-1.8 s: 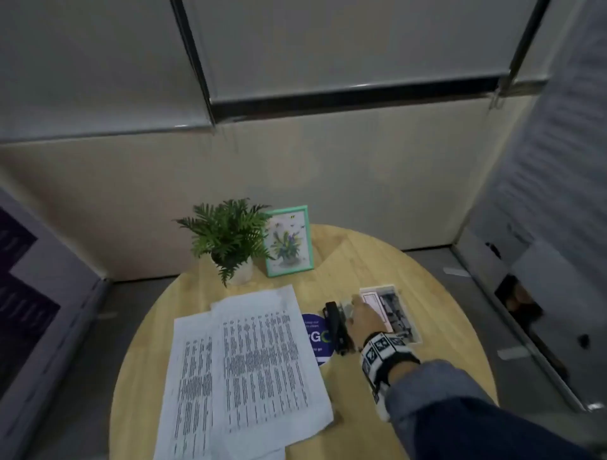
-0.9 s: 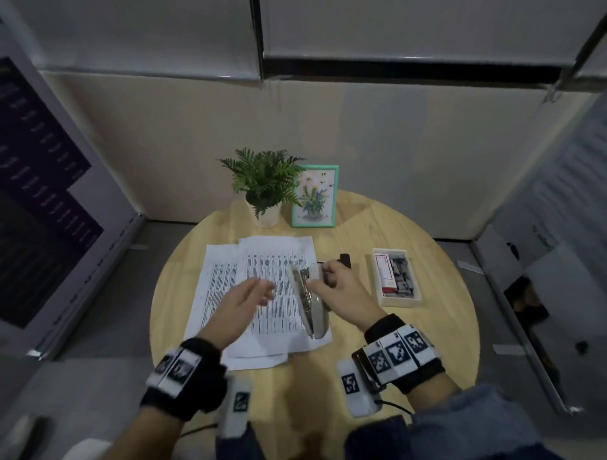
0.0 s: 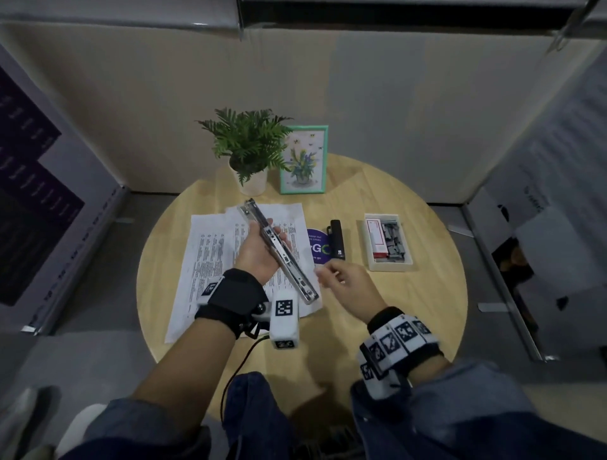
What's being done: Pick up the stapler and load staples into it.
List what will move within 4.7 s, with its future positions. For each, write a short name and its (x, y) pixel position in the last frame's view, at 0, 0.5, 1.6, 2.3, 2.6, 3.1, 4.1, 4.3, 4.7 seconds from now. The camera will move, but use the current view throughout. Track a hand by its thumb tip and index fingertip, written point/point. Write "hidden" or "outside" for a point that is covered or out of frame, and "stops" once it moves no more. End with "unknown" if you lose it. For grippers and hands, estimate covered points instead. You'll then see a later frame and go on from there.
light gray stapler: (280, 250) (273, 244) (292, 255) (297, 260) (303, 252) (311, 253) (312, 257) stops
small strip of staples: hidden hidden hidden hidden (342, 204) (310, 213) stops
left hand: (254, 217)/(275, 223) (246, 210)/(266, 214) (275, 224)/(287, 223) (282, 228)/(295, 227) (293, 221)/(308, 223) (302, 217)/(322, 222) (305, 219)/(324, 227) stops
right hand: (315, 270)/(319, 282) (396, 241)/(393, 244) (396, 253)/(390, 252) (395, 245)/(393, 242) (339, 207)/(340, 197) (313, 214)/(308, 208) (315, 216)/(309, 212) stops

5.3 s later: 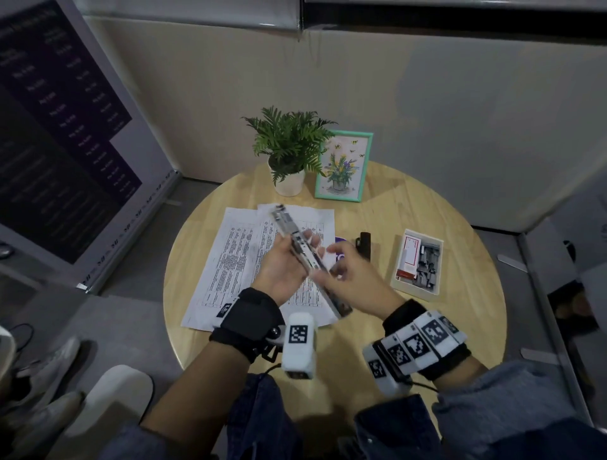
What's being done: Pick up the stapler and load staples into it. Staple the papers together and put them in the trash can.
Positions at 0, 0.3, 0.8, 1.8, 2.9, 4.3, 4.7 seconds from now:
light gray stapler: (311, 261) (285, 259) (324, 253) (363, 288) (344, 281) (383, 255) (383, 243)
set of printed papers: (293, 264) (293, 264) (293, 264) (308, 262) (294, 194) (265, 193) (271, 187)
left hand: (290, 234)/(301, 229) (263, 238)/(273, 229) (307, 246)/(322, 251) (271, 256)/(270, 245) (244, 200)/(245, 186) (228, 205)/(227, 193) (235, 198)/(234, 188)
right hand: (311, 272)/(324, 255) (307, 283)/(312, 277) (341, 211)/(313, 237) (383, 256)/(376, 277) (342, 251)/(357, 279) (371, 249)/(377, 261) (375, 251)/(384, 252)

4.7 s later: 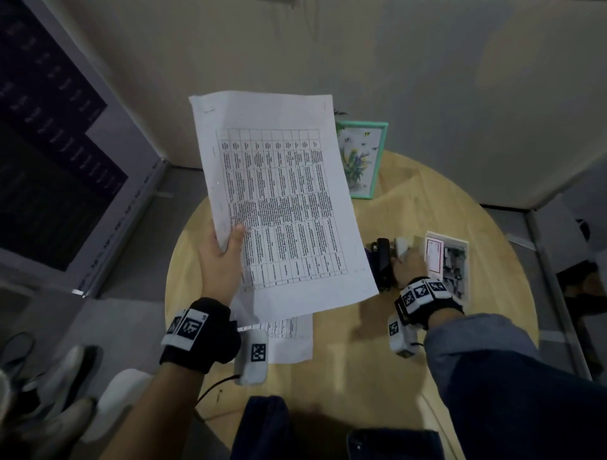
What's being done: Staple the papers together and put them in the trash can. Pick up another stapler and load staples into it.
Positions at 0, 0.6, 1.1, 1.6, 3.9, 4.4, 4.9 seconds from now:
set of printed papers: (280, 204) (278, 200) (245, 165) (207, 117) (196, 322) (182, 317) (162, 309)
left hand: (239, 223)/(237, 208) (248, 221)/(241, 203) (288, 214)/(318, 212) (290, 198)/(306, 252) (174, 335)/(180, 332) unknown
right hand: (395, 259)/(404, 259) (372, 254)/(366, 250) (324, 268)/(325, 257) (357, 309)/(333, 253) unknown

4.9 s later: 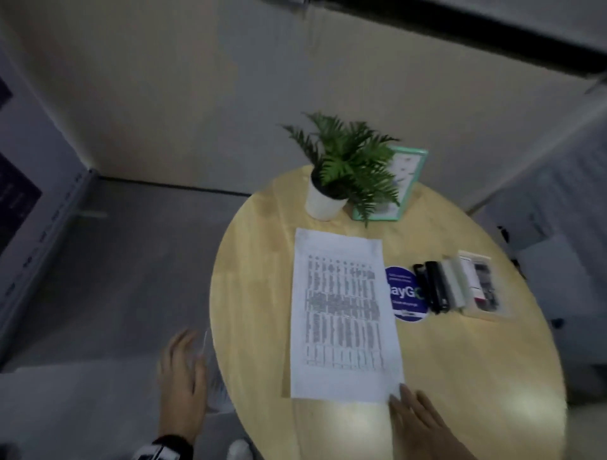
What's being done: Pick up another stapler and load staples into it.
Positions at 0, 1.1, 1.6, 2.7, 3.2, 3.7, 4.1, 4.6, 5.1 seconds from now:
black stapler: (433, 286) (428, 272) (438, 280) (464, 296) (462, 303) (450, 303) (471, 307) (501, 325) (501, 327)
small strip of staples: hidden hidden hidden hidden hidden hidden (520, 262) (539, 276) (541, 279)
left hand: (200, 352)/(197, 336) (372, 411)/(353, 390) (375, 409)/(366, 393) (464, 235)/(492, 246) (463, 241)/(486, 246) (450, 247)/(470, 253) (474, 259)/(489, 268) (521, 267)/(515, 280) (522, 271)/(515, 279)
right hand: (399, 424)/(385, 392) (435, 281)/(432, 276) (437, 285)/(439, 278) (497, 375)/(493, 350) (500, 298)/(497, 293) (500, 294)/(495, 285) (524, 255)/(522, 256) (542, 278)/(540, 274) (545, 282)/(540, 276)

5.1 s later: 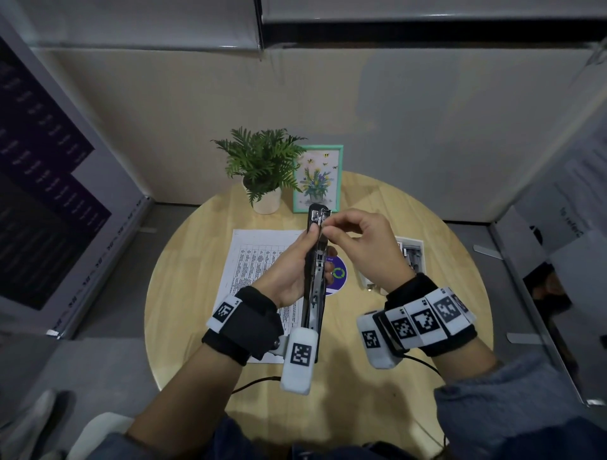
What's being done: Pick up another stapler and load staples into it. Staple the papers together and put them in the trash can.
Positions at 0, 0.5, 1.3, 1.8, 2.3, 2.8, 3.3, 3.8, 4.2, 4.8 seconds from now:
black stapler: (316, 275) (316, 275) (317, 281) (275, 277) (308, 267) (317, 301) (348, 303) (354, 286) (345, 292) (339, 291)
set of printed papers: (261, 285) (261, 285) (261, 285) (261, 285) (261, 285) (261, 285) (292, 274) (269, 206) (277, 207) (282, 200)
left hand: (317, 223)/(333, 234) (316, 223)/(334, 234) (315, 233)/(333, 239) (257, 246)/(271, 243) (296, 263)/(310, 264) (246, 312)/(209, 294) (256, 282)/(260, 273) (221, 232)/(228, 221) (222, 231)/(230, 224) (230, 225)/(239, 214)
right hand: (326, 228)/(321, 223) (326, 229)/(322, 226) (331, 211)/(339, 213) (294, 300)/(305, 294) (314, 233)/(297, 251) (328, 261)/(311, 294) (358, 271)/(344, 288) (364, 248)/(359, 276) (345, 255)/(336, 290) (341, 255)/(345, 280)

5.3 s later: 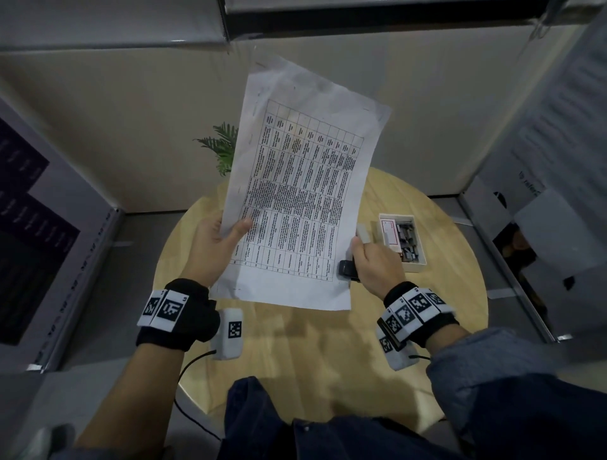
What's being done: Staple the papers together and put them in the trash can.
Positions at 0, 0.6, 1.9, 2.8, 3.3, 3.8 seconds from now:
black stapler: (351, 270) (356, 245) (365, 259) stops
set of printed papers: (298, 190) (251, 181) (271, 155) (376, 92) (352, 98) (342, 97)
left hand: (250, 218)/(256, 208) (224, 217)/(223, 204) (242, 201)/(245, 188) (352, 131)/(384, 121) (348, 142)/(372, 129) (334, 138)/(359, 130)
right hand: (355, 237)/(355, 261) (351, 247)/(357, 253) (364, 212)/(355, 205) (430, 227)/(400, 194) (402, 208)/(379, 175) (350, 248)/(372, 198)

